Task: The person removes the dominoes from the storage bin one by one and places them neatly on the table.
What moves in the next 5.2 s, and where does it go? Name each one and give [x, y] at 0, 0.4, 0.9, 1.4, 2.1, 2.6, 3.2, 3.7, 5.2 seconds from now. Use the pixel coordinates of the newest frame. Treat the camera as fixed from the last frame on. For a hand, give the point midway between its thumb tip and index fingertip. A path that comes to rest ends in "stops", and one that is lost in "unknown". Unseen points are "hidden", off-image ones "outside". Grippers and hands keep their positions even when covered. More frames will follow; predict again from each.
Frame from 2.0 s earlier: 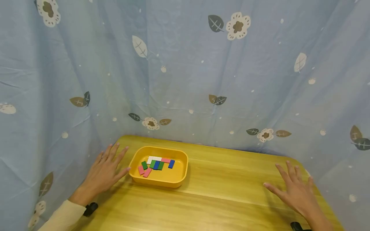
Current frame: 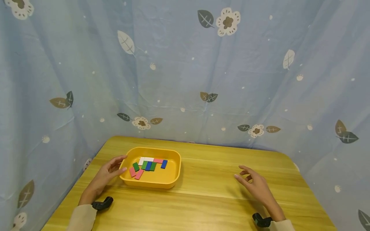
blue domino: [164, 164] [164, 164] [164, 164] [164, 164] [164, 164] [164, 164] [164, 164] hidden [156, 165]
right hand: [235, 171] [225, 165] [205, 157] [180, 155] [158, 159] [149, 157] [147, 162] [149, 166] [152, 167]

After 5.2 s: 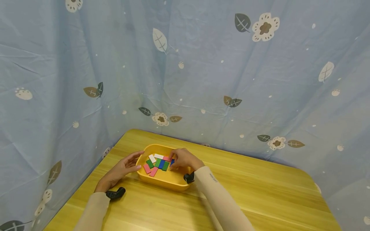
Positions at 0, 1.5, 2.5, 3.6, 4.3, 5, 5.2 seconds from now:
blue domino: [172, 162] [172, 162] [196, 155] [220, 167] [221, 170] stops
right hand: [168, 164] [169, 163] [192, 156] [217, 167] stops

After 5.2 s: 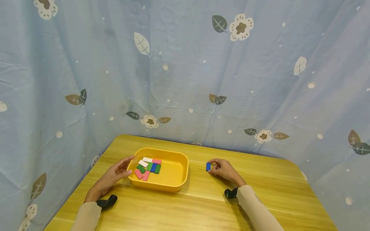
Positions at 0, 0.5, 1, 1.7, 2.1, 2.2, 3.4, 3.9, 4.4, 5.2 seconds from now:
right hand: [206, 167] [206, 167] [207, 163] [194, 156] [185, 154] [183, 154] [156, 167] [155, 169] stops

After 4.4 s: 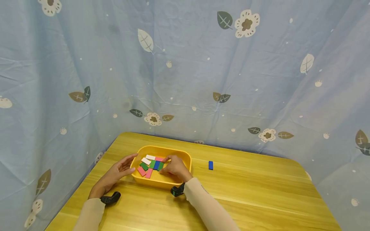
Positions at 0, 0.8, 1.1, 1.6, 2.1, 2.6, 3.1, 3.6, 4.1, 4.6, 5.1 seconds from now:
green domino: [161, 166] [161, 165] [161, 164] [162, 158] [180, 156] [199, 154] [214, 156] [221, 161] [221, 163] [221, 165] [220, 166]
right hand: [159, 169] [159, 168] [158, 166] [160, 159] [178, 156] [197, 154] [213, 157] [220, 161] [219, 163] stops

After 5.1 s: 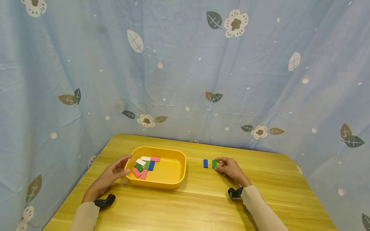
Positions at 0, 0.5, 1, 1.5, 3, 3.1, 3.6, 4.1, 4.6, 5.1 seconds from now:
right hand: [213, 164] [213, 162] [209, 155] [195, 151] [151, 162] [150, 162] [149, 164] [149, 168] stops

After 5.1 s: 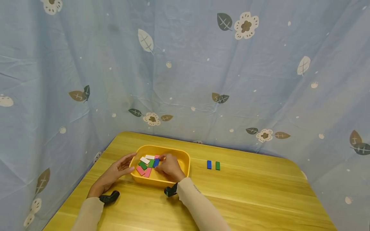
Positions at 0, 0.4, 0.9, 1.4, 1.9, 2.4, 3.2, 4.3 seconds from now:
blue domino: [156, 163] [157, 159] [167, 153] [183, 150] [200, 154] [213, 158] [227, 166] [226, 166]
right hand: [154, 165] [155, 160] [165, 154] [182, 151] [198, 154] [212, 159] [226, 166] [223, 162]

